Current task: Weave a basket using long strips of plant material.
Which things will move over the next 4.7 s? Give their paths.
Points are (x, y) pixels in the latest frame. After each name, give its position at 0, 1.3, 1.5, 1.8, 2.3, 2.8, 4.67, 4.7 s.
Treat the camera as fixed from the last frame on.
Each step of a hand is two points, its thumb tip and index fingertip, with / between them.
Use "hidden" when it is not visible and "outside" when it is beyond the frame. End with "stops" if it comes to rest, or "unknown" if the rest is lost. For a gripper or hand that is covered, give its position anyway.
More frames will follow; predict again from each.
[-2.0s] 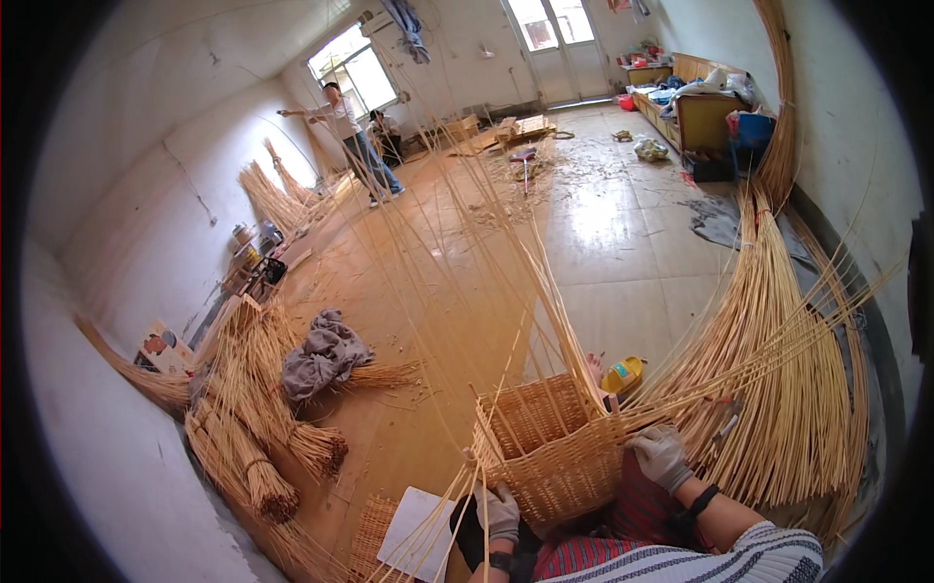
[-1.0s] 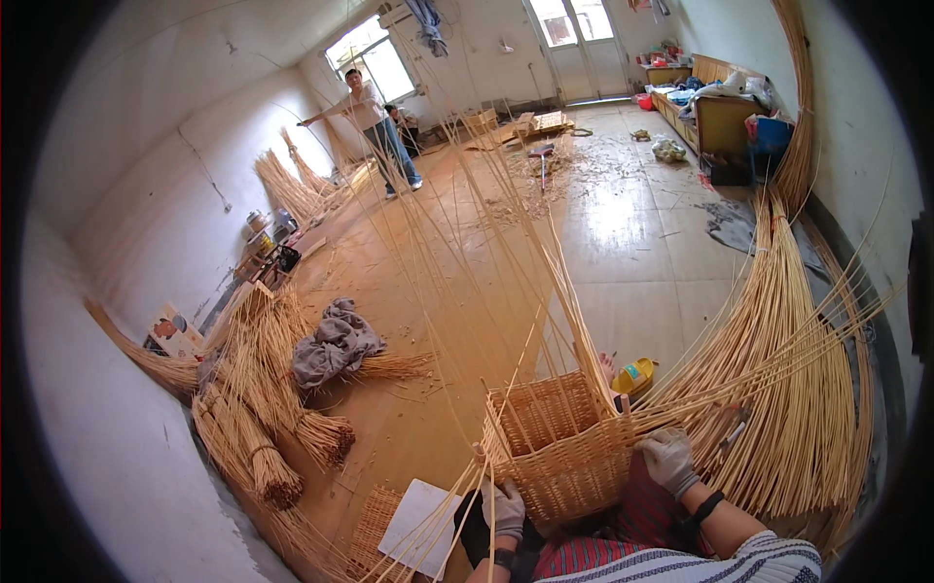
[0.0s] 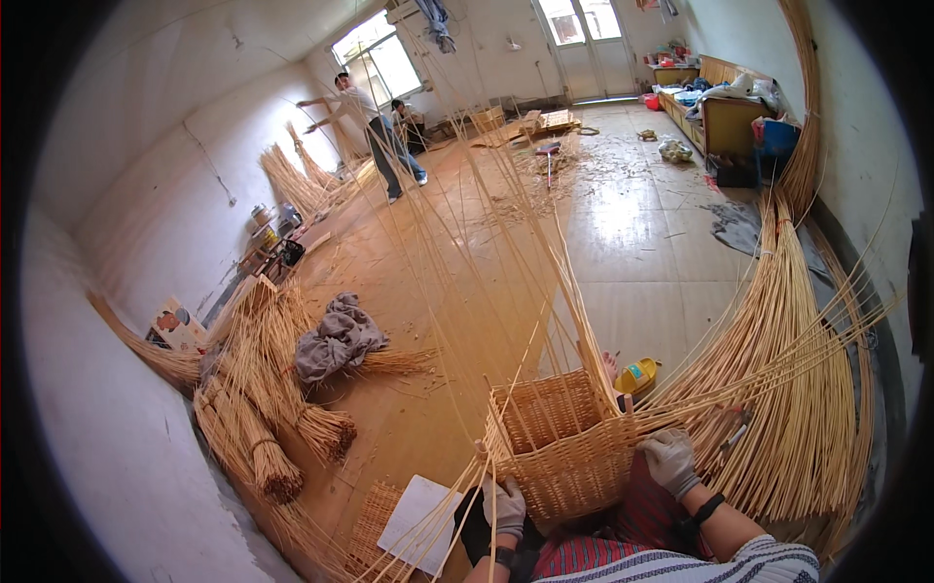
partly woven wicker basket: (562, 446) (560, 445) (561, 445) (561, 446) (561, 446) (561, 447) (564, 465) (563, 465)
left hand: (510, 478)/(480, 468) (510, 477)/(479, 467) (510, 477)/(478, 467) (509, 477)/(478, 468) (510, 477)/(479, 467) (509, 477)/(479, 468) (500, 480)/(493, 482) (498, 481)/(492, 483)
right hand: (648, 450)/(642, 450) (648, 450)/(643, 450) (649, 450)/(643, 450) (649, 451)/(643, 450) (648, 450)/(643, 450) (648, 451)/(642, 450) (637, 466)/(639, 457) (638, 466)/(639, 458)

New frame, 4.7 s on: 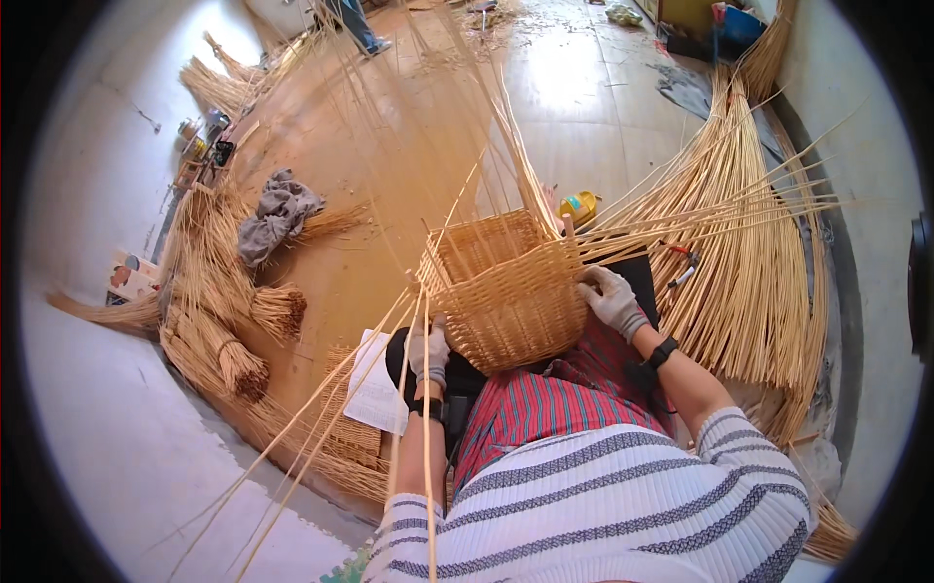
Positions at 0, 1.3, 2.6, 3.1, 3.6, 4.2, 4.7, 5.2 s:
left hand: (440, 312)/(435, 317) (436, 305)/(417, 303) (447, 316)/(438, 304) (459, 273)/(461, 275) (468, 265)/(457, 280) (505, 259)/(503, 263) (499, 226)/(477, 230) (544, 225)/(548, 238)
right hand: (582, 288)/(582, 279) (497, 322)/(485, 304) (529, 235)/(526, 234) (449, 215)/(440, 200) (548, 235)/(547, 226) (491, 197)/(474, 172) (570, 231)/(568, 221) (546, 149)/(542, 121)

